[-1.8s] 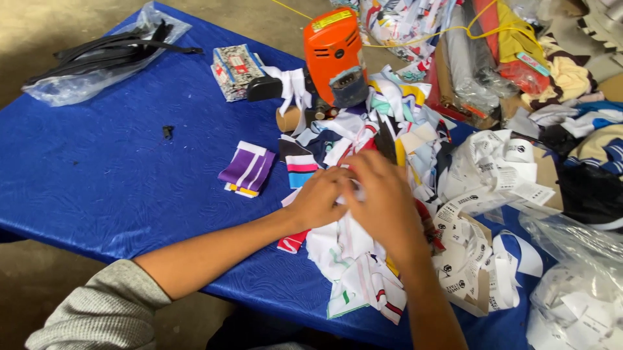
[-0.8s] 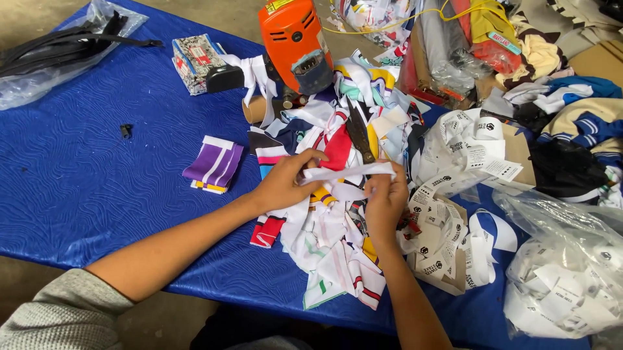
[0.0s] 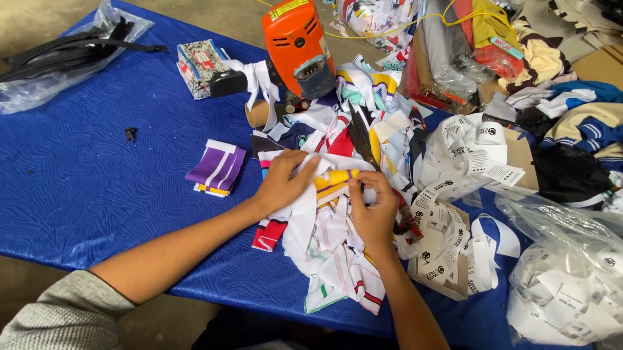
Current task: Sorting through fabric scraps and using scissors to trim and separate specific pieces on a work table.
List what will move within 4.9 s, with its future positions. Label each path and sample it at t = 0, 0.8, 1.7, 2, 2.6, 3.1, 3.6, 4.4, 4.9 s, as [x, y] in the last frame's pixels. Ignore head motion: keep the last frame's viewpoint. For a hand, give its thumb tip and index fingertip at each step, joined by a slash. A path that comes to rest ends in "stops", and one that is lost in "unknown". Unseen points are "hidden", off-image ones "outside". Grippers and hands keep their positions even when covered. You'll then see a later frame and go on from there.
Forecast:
yellow fabric strip with purple stripe and white ends: [333, 181] [333, 184] [346, 192] [387, 161] [344, 128] [321, 118] [315, 114] [339, 155] [318, 148]
left hand: [320, 163]/[316, 177] [322, 163]/[326, 179] [351, 186]/[351, 180] [407, 131]/[413, 119] [346, 95]/[336, 68] [328, 91]/[311, 59] [308, 85]/[295, 52] [328, 155]/[313, 114] [301, 128]/[288, 89]
right hand: [349, 182]/[355, 179] [365, 177]/[362, 174] [365, 185]/[373, 175] [343, 189]/[354, 174] [350, 182]/[334, 181] [348, 183]/[330, 192] [346, 177]/[332, 195] [366, 173]/[349, 171] [356, 197]/[339, 208]

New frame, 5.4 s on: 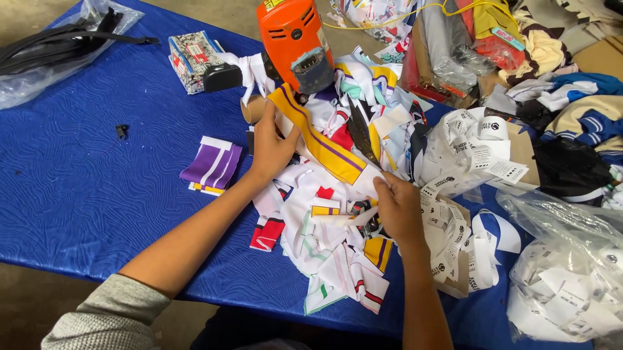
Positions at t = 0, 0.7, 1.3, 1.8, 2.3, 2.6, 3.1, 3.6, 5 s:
yellow fabric strip with purple stripe and white ends: [324, 148] [376, 167] [313, 121] [367, 166] [362, 172] [371, 171] [296, 114] [348, 188] [331, 165]
left hand: [300, 121]/[288, 93] [366, 164]/[385, 160] [295, 79]/[293, 51] [364, 167]/[380, 157] [369, 166]/[385, 156] [371, 165]/[388, 161] [267, 56]/[284, 58] [353, 147]/[344, 151] [306, 141]/[300, 140]
right hand: [374, 178]/[365, 188] [344, 184]/[344, 165] [350, 183]/[340, 192] [369, 173]/[364, 175] [369, 176]/[373, 171] [348, 190]/[343, 185] [334, 200]/[337, 210] [370, 176]/[357, 198] [366, 183]/[365, 169]

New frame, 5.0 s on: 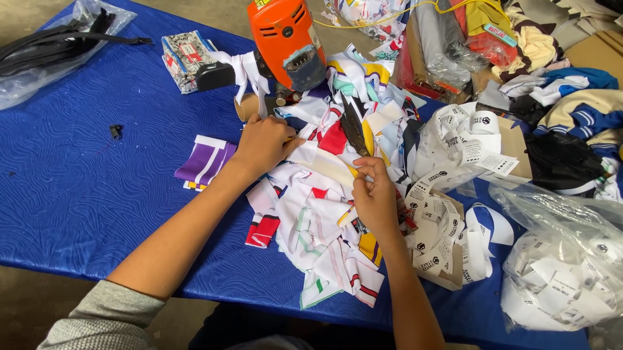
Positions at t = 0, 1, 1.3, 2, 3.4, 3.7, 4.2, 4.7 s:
yellow fabric strip with purple stripe and white ends: [323, 163] [328, 165] [340, 175] [333, 164] [326, 167] [346, 173] [348, 180] [339, 164]
left hand: [299, 140]/[292, 139] [312, 148]/[314, 145] [339, 180]/[340, 179] [321, 145]/[325, 142] [323, 144]/[324, 141] [345, 189]/[344, 186] [345, 187]/[345, 184] [340, 167]/[342, 165]
right hand: [359, 180]/[358, 166] [347, 173]/[354, 170] [361, 165]/[349, 185] [360, 169]/[350, 184] [343, 187]/[346, 183] [346, 184]/[349, 174] [343, 188]/[351, 168] [343, 173]/[357, 165]

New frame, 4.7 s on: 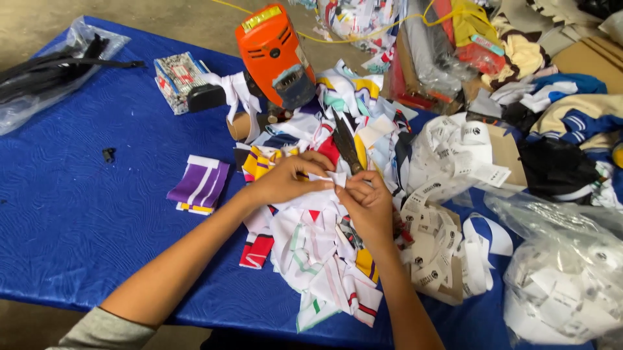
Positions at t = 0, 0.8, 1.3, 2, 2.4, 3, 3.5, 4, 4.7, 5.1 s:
yellow fabric strip with purple stripe and white ends: [333, 179] [330, 180] [326, 180] [326, 183] [338, 188] [308, 167] [327, 176] [327, 168] [314, 194] [305, 203]
left hand: [333, 183]/[336, 180] [337, 186]/[342, 159] [336, 183]/[338, 172] [335, 177]/[339, 170] [350, 187]/[351, 180] [328, 113]/[325, 108] [357, 94]/[356, 95] [350, 6]/[349, 13] [319, 260]/[319, 231] [305, 260]/[287, 236]
right hand: [337, 188]/[351, 179] [336, 190]/[344, 175] [333, 190]/[339, 186] [338, 190]/[340, 185] [336, 198]/[337, 184] [316, 213]/[310, 204] [314, 213]/[311, 223] [305, 222]/[298, 213] [348, 193]/[353, 176] [314, 213]/[322, 215]

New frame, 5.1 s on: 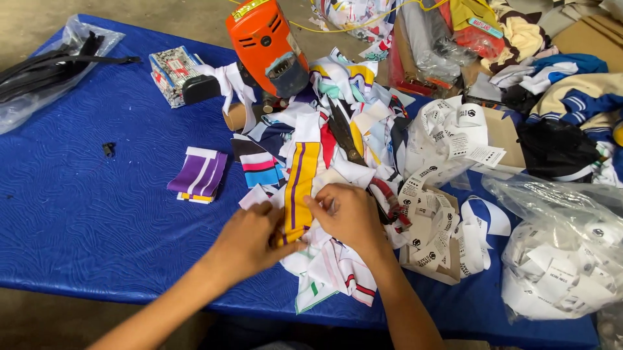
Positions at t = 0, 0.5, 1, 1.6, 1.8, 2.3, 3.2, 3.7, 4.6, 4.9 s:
yellow fabric strip with purple stripe and white ends: [300, 190] [305, 175] [330, 165] [342, 183] [340, 158] [322, 192] [296, 170] [319, 150] [311, 152] [321, 165]
left hand: [302, 245]/[283, 223] [299, 159]/[312, 173] [330, 163]/[328, 128] [312, 167]/[327, 153] [323, 184]/[343, 188] [333, 221]/[356, 226] [304, 163]/[342, 140] [325, 137]/[366, 108] [324, 96]/[352, 101] [333, 161]/[351, 169]
right hand: [309, 199]/[317, 201] [315, 202]/[330, 170] [336, 181]/[321, 199] [370, 158]/[323, 150] [377, 130]/[327, 118] [385, 122]/[336, 124] [349, 159]/[347, 155] [321, 190]/[306, 180] [297, 189]/[302, 195] [321, 171]/[322, 175]

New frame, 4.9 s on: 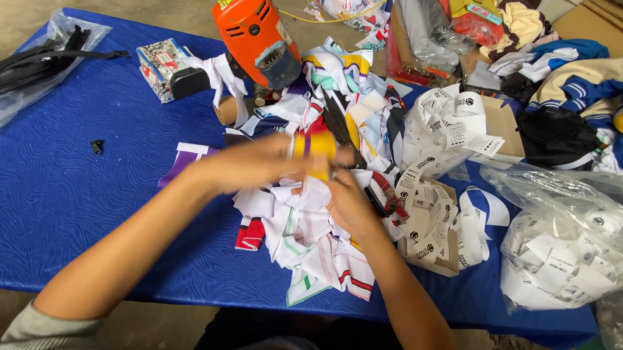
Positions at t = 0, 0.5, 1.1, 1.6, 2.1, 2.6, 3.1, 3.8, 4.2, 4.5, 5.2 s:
yellow fabric strip with purple stripe and white ends: [313, 157] [324, 179] [328, 195] [314, 186] [317, 196] [324, 184] [324, 185] [322, 185] [322, 181] [311, 179] [305, 174]
left hand: [324, 153]/[343, 161] [289, 217]/[298, 203] [339, 211]/[332, 211] [318, 193]/[325, 190] [320, 206]/[325, 206] [323, 201]/[331, 187] [320, 195]/[328, 187] [320, 195]/[330, 186] [322, 187]/[317, 158] [311, 179]/[321, 177] [311, 176]/[307, 163]
right hand: [315, 164]/[317, 168] [355, 157]/[347, 133] [340, 164]/[329, 148] [321, 175]/[312, 158] [321, 171]/[325, 155] [330, 167]/[331, 155] [332, 169]/[327, 159] [330, 169]/[322, 162] [333, 166]/[323, 157] [323, 180]/[315, 157] [304, 185]/[306, 162]

